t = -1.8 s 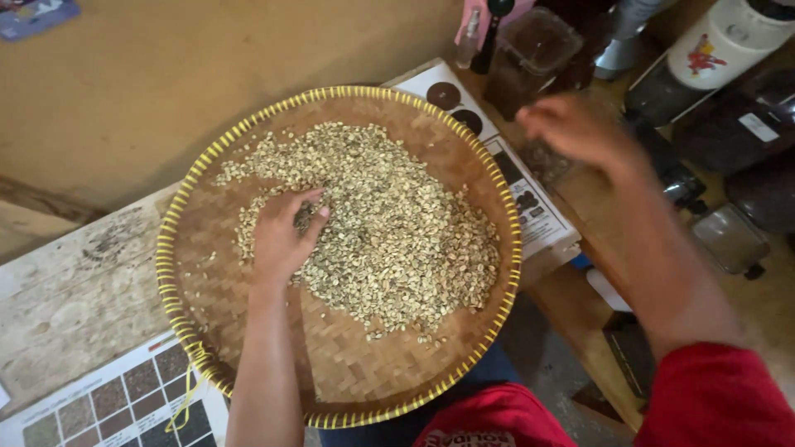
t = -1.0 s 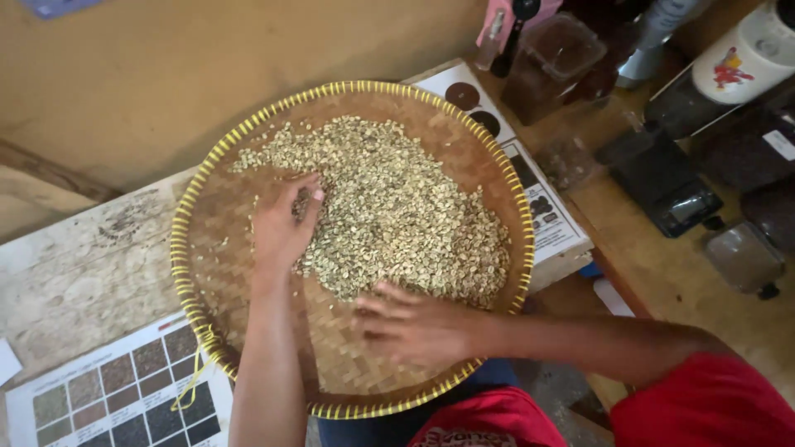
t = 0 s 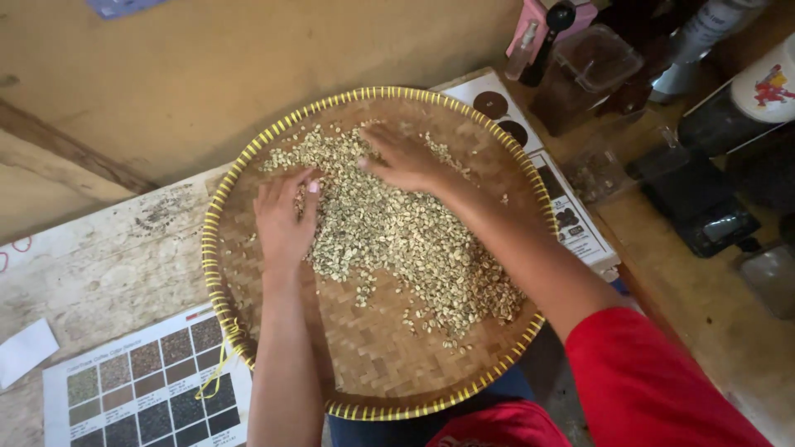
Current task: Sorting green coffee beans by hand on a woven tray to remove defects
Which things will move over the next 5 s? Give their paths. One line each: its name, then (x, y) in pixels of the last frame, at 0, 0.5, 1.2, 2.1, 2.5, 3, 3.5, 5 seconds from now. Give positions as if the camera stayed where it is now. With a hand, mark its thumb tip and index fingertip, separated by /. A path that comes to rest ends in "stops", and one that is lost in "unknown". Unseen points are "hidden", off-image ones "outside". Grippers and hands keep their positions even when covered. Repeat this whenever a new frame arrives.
pile of green coffee beans: (395, 223) (398, 224) (409, 232) (410, 217) (411, 215) (388, 233) (398, 224) (410, 220)
left hand: (315, 186)/(312, 168) (314, 190)/(290, 166) (374, 206)/(389, 193) (241, 185)/(261, 177) (258, 179)/(264, 187) (265, 183)/(273, 177) (289, 187)/(271, 169) (380, 208)/(383, 193)
right hand: (360, 160)/(360, 132) (380, 257)/(362, 241) (465, 288)/(418, 242) (306, 346)/(296, 314) (346, 239)/(346, 218) (302, 179)/(295, 149) (363, 249)/(372, 235) (405, 245)/(405, 244)

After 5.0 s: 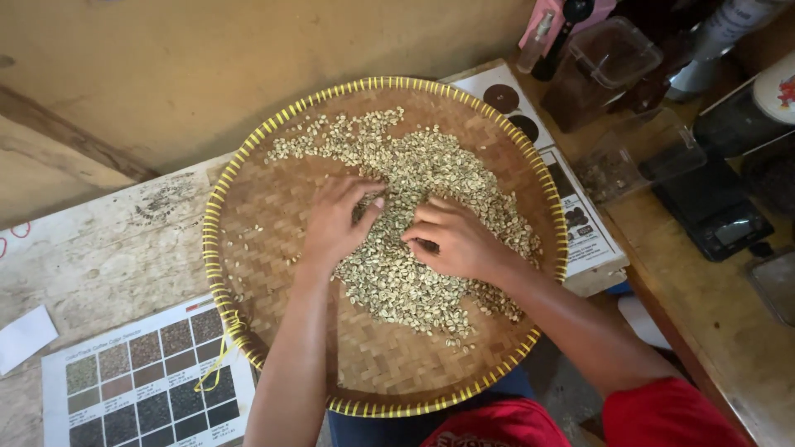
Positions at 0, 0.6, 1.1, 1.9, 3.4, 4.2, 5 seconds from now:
left hand: (384, 204)/(388, 189) (380, 203)/(383, 183) (380, 201)/(382, 179) (377, 199)/(377, 178) (373, 196)/(372, 176) stops
right hand: (410, 242)/(409, 241) (407, 249)/(404, 245) (408, 235)/(409, 241) (393, 252)/(387, 257) (402, 245)/(389, 248) (394, 246)/(393, 246) (391, 265)/(391, 269)

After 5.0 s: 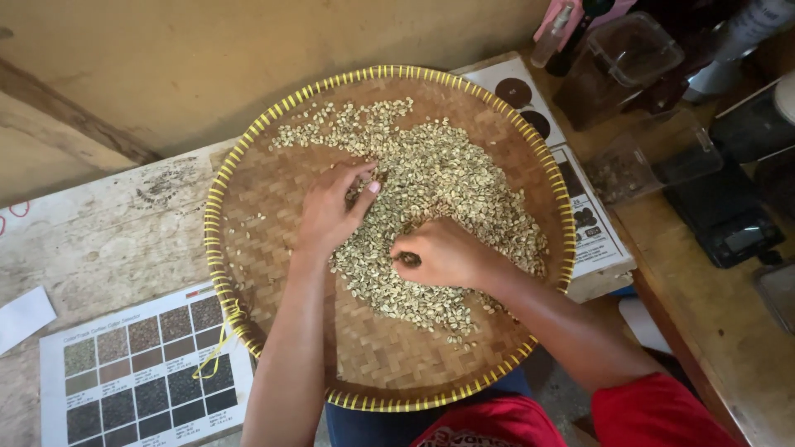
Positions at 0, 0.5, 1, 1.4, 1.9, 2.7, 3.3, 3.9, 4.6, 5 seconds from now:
right hand: (396, 260)/(396, 264) (414, 229)/(410, 231) (396, 232)/(397, 235) (398, 239)/(401, 243) (404, 242)/(398, 243) (400, 230)/(399, 233) (417, 198)/(412, 207) (413, 257)/(409, 257) (400, 241)/(392, 241) (400, 241)/(395, 241)

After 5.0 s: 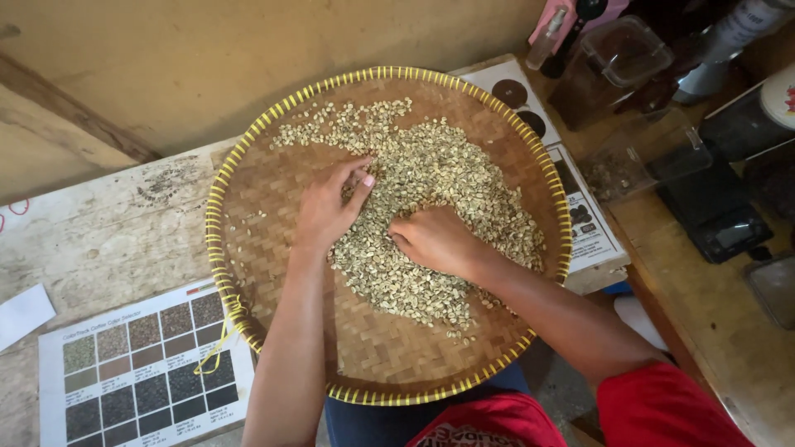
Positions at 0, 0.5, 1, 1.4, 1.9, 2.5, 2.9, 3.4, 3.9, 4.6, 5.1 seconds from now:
left hand: (374, 184)/(374, 162) (375, 181)/(373, 161) (374, 182)/(375, 160) (373, 184)/(373, 164) (376, 182)/(373, 161) (336, 164)/(332, 147) (321, 163)/(316, 140) (306, 158)/(306, 141) (305, 160)/(304, 139) (351, 175)/(332, 149) (349, 175)/(346, 152)
right hand: (399, 238)/(395, 239) (402, 221)/(394, 224) (417, 202)/(410, 217) (506, 184)/(499, 189) (656, 108)/(644, 127) (378, 360)/(355, 337) (377, 227)/(370, 215) (371, 137)/(367, 104) (311, 237)/(313, 213) (449, 198)/(460, 153) (360, 264)/(347, 236)

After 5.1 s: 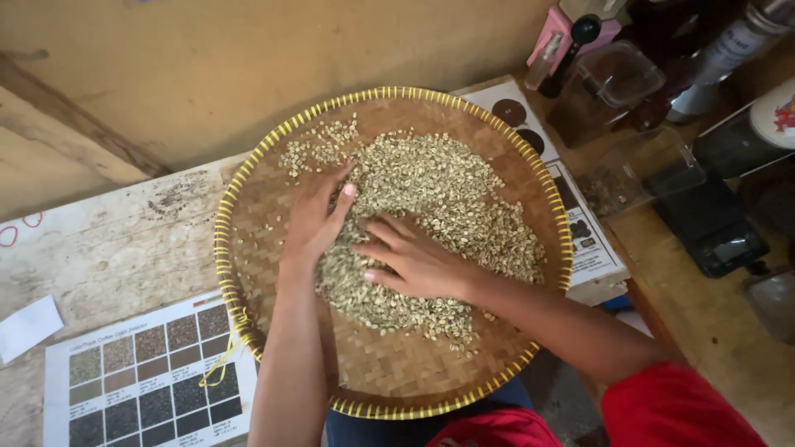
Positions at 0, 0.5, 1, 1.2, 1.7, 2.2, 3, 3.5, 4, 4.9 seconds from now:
left hand: (355, 190)/(353, 168) (338, 184)/(344, 163) (324, 179)/(330, 159) (322, 179)/(329, 158) (318, 178)/(326, 155) (320, 178)/(328, 157) stops
right hand: (365, 277)/(353, 249) (404, 338)/(382, 320) (391, 231)/(381, 226) (356, 285)/(344, 288) (344, 286)/(343, 283) (338, 277)/(338, 277) (414, 331)/(415, 325) (421, 312)/(402, 310) (453, 264)/(429, 252) (666, 148)/(657, 128)

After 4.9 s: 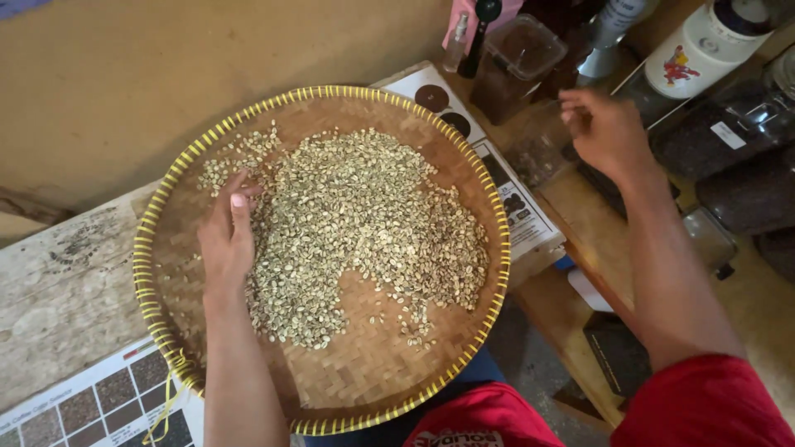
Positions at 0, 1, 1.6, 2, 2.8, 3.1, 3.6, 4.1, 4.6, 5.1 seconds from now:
pile of green coffee beans: (354, 226) (354, 226) (344, 220) (350, 214) (340, 223) (339, 222) (335, 225) (336, 226) (331, 228) (329, 228)
left hand: (236, 198)/(243, 171) (230, 199)/(241, 169) (208, 196)/(223, 169) (175, 202)/(187, 173) (194, 201)/(207, 173) (212, 197)/(218, 173) (221, 197)/(226, 172) stops
right hand: (573, 114)/(562, 95) (394, 292)/(385, 291) (340, 357)/(299, 367) (241, 323)/(229, 299) (329, 183)/(332, 155) (311, 232)/(306, 211) (332, 192)/(323, 171) (399, 202)/(394, 170) (369, 261)/(351, 231) (427, 258)/(417, 235)

